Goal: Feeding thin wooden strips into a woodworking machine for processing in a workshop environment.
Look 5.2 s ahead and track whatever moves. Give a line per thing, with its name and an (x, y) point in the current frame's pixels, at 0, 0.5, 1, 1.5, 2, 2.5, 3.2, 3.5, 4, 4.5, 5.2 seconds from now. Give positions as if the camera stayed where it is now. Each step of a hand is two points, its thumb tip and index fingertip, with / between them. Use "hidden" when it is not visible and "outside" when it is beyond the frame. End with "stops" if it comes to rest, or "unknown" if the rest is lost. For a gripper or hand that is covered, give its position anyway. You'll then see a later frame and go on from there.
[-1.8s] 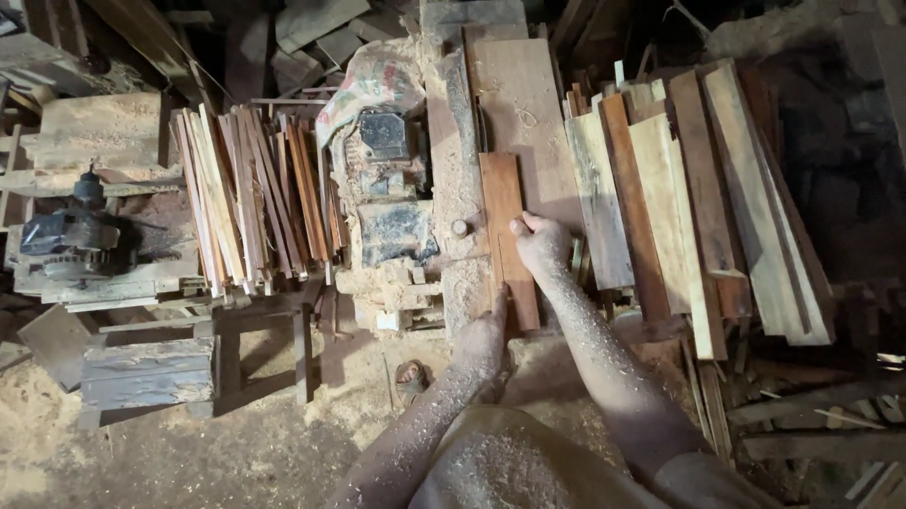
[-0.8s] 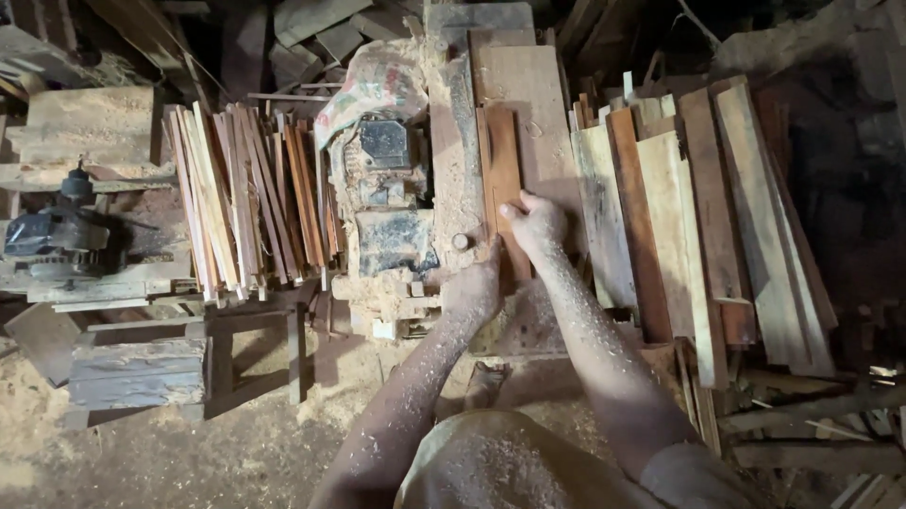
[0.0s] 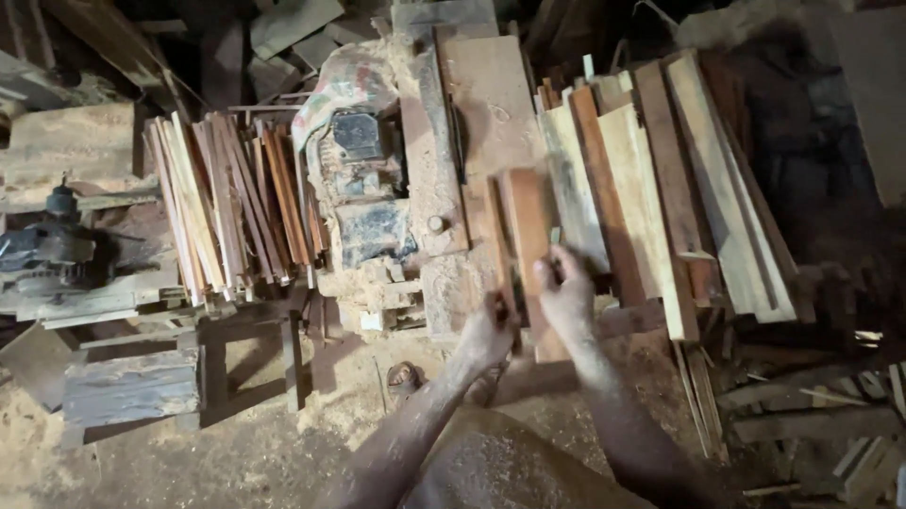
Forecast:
reddish-brown wooden board: (535, 262) (511, 276) (488, 265) (486, 246) (481, 222) (477, 207) (471, 173) (473, 205) (523, 210) (490, 257) (481, 231)
thin reddish wooden strip: (503, 254) (558, 209) stops
left hand: (526, 319)/(513, 299) (518, 337)/(517, 333) (511, 367)/(486, 310) (489, 354)/(481, 299) (478, 329)/(476, 276) (484, 312)/(473, 258) (473, 263)/(473, 220) (486, 290)/(474, 263) (476, 301)/(485, 301) (521, 327)/(500, 294) (486, 337)/(485, 278)
right hand: (538, 265)/(553, 247) (513, 270)/(524, 256) (486, 233)/(492, 226) (485, 216)/(491, 209) (480, 195)/(487, 188) (483, 216)/(489, 206) (478, 181)/(484, 173) (485, 217)/(492, 210) (514, 254)/(524, 257) (487, 241)/(495, 232) (481, 215)/(489, 207)

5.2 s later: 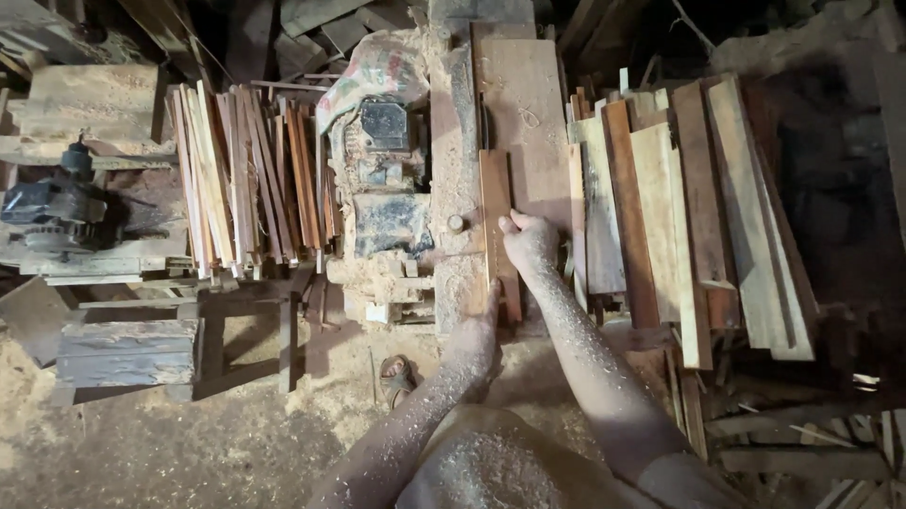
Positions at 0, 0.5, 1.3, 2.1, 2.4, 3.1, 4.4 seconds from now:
reddish-brown wooden board: (500, 236) (498, 198) (499, 173) (576, 256) (521, 274) (500, 258) (491, 185)
left hand: (494, 345)/(499, 285) (492, 298)/(499, 246) (498, 258)/(498, 216) (556, 294)/(552, 288) (527, 354)/(526, 340) (504, 363)/(496, 307) (491, 280)/(493, 241)
right hand: (500, 220)/(508, 213) (498, 226)/(513, 218) (495, 202)/(509, 198) (590, 271)/(584, 276) (525, 290)/(535, 277) (500, 232)/(504, 224) (497, 216)/(503, 210)

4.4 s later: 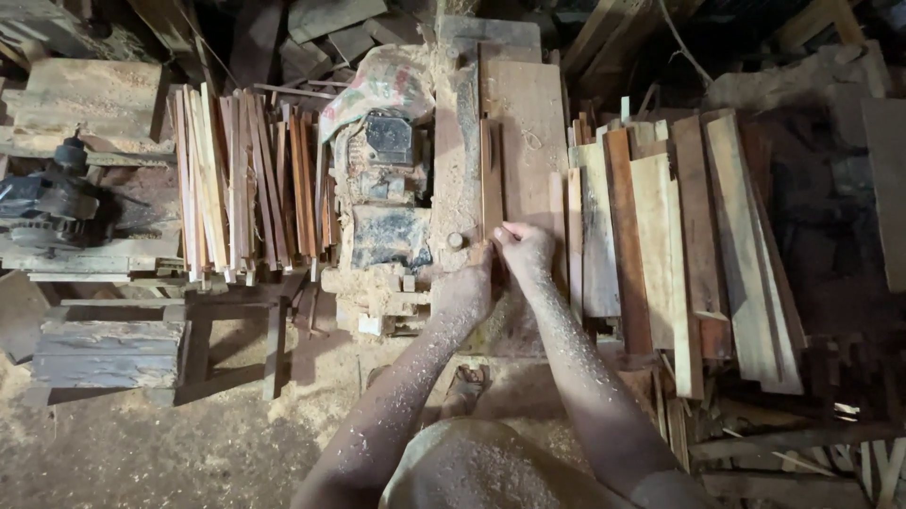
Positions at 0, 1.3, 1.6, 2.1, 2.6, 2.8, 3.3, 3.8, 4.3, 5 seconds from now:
reddish-brown wooden board: (491, 198) (516, 257) (494, 283) (495, 266) (497, 252) (497, 238) (495, 206) (496, 182) (514, 306) (590, 244)
thin reddish wooden strip: hidden hidden hidden hidden hidden hidden hidden hidden (495, 309) (543, 251)
left hand: (487, 292)/(490, 253) (505, 359)/(489, 322) (511, 371)/(493, 333) (496, 373)/(494, 316) (484, 355)/(493, 299) (484, 340)/(494, 288) (486, 305)/(496, 260) (488, 273)/(495, 227) (505, 366)/(496, 361) (557, 318)/(544, 313)
right hand: (495, 229)/(502, 224) (519, 256)/(520, 242) (490, 272)/(498, 263) (489, 245)/(498, 239) (494, 228)/(502, 222) (492, 221)/(500, 217) (494, 240)/(503, 236) (493, 212)/(500, 211) (512, 325)/(516, 324) (562, 302)/(579, 299)

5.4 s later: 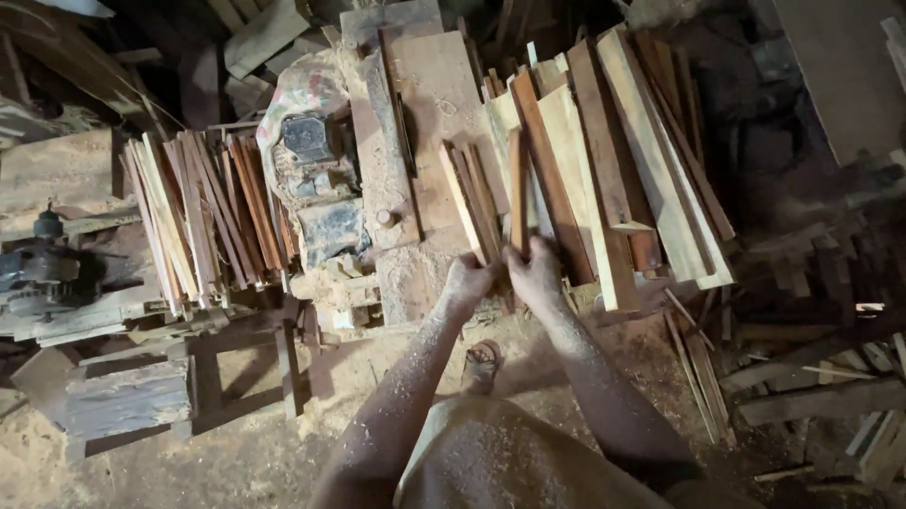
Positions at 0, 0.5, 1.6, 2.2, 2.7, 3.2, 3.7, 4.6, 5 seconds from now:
reddish-brown wooden board: (518, 198) (498, 228) (510, 201) (510, 201) (510, 201) (489, 192) (727, 57) hidden hidden
thin reddish wooden strip: (487, 215) (481, 244) (290, 255) (226, 198) hidden hidden hidden hidden hidden
thin reddish wooden strip: (476, 216) (471, 244) (288, 259) (225, 196) hidden hidden hidden hidden hidden
thin reddish wooden strip: (464, 212) (458, 235) (269, 258) (202, 207) hidden hidden hidden hidden hidden
pale wooden board: (655, 148) (655, 148) (655, 148) (655, 148) (655, 148) (655, 148) (655, 148) (643, 121) (640, 124)
left hand: (506, 264)/(498, 269) (500, 292)/(492, 281) (305, 305)/(301, 315) (246, 251)/(217, 243) (341, 289)/(348, 284) (486, 252)/(474, 231) (700, 193)/(680, 151) (542, 242)/(541, 230) (591, 232)/(585, 203)
right hand: (497, 248)/(514, 249) (494, 253)/(500, 259) (301, 284)/(306, 277) (240, 232)/(250, 220) (384, 237)/(382, 226) (505, 231)/(506, 242) (719, 116)/(733, 118) (641, 189)/(661, 172) (642, 185)/(658, 174)

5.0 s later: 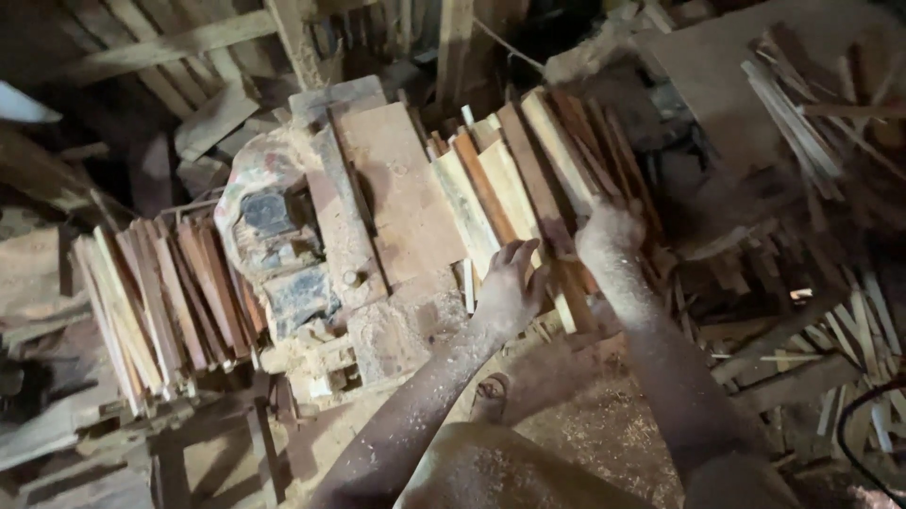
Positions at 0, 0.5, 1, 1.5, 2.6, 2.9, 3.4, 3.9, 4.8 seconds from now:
pale wooden board: (573, 173) (574, 164) (411, 317) (411, 319) (406, 292) (399, 276) (387, 252) (382, 237) (406, 340)
left hand: (547, 272)/(538, 246) (532, 237)/(512, 189) (428, 361)/(429, 369) (478, 398)/(448, 379) (439, 397)/(439, 353) (443, 388)/(427, 331) (438, 365)/(411, 305) (416, 337)/(405, 284) (434, 393)/(445, 421)
right hand: (585, 224)/(597, 213) (590, 217)/(597, 189) (442, 273)/(448, 258) (413, 296)/(417, 285) (403, 271)/(409, 261) (403, 254)/(408, 245) (411, 280)/(417, 272) (403, 261)/(411, 255) (458, 365)/(435, 330)

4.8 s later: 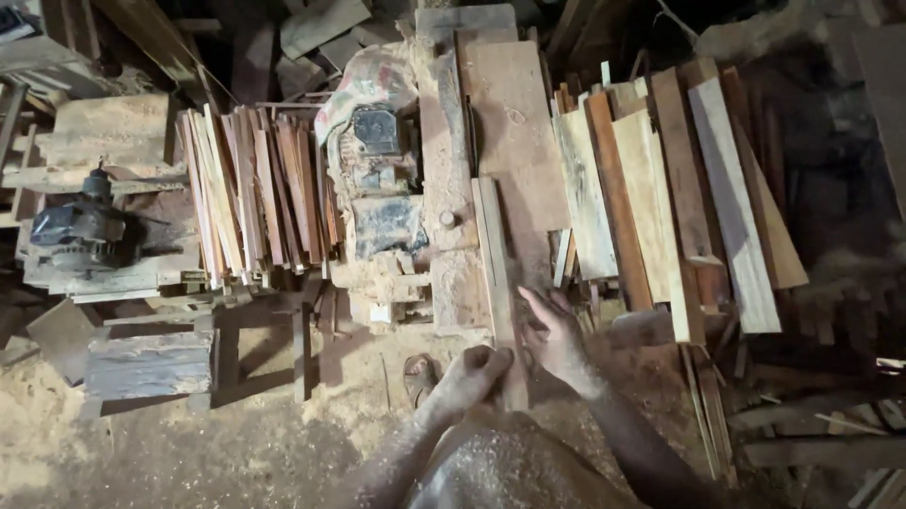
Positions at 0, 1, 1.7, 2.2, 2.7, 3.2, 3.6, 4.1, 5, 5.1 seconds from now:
pale wooden board: (500, 290) (499, 271) (494, 252) (492, 219) (489, 185) (492, 212) (542, 265) (522, 274) (491, 260) (491, 256)
thin pale wooden strip: hidden hidden hidden hidden hidden (479, 213) (518, 262) (551, 206) stops
left hand: (508, 347)/(510, 376) (483, 365)/(491, 335) (509, 356)/(497, 313) (489, 322)/(495, 275) (497, 297)/(497, 237) (508, 304)/(496, 285) (532, 353)/(527, 347) (539, 354)/(537, 355) (486, 358)/(506, 331) (488, 362)/(504, 327)
right hand: (531, 326)/(520, 286) (496, 236)/(501, 227) (490, 219)/(499, 212) (490, 242)/(500, 233) (490, 214)/(499, 208) (493, 248)/(501, 261) (547, 282)/(556, 270) (530, 282)/(535, 271) (482, 239)/(484, 235) (480, 238)/(484, 234)

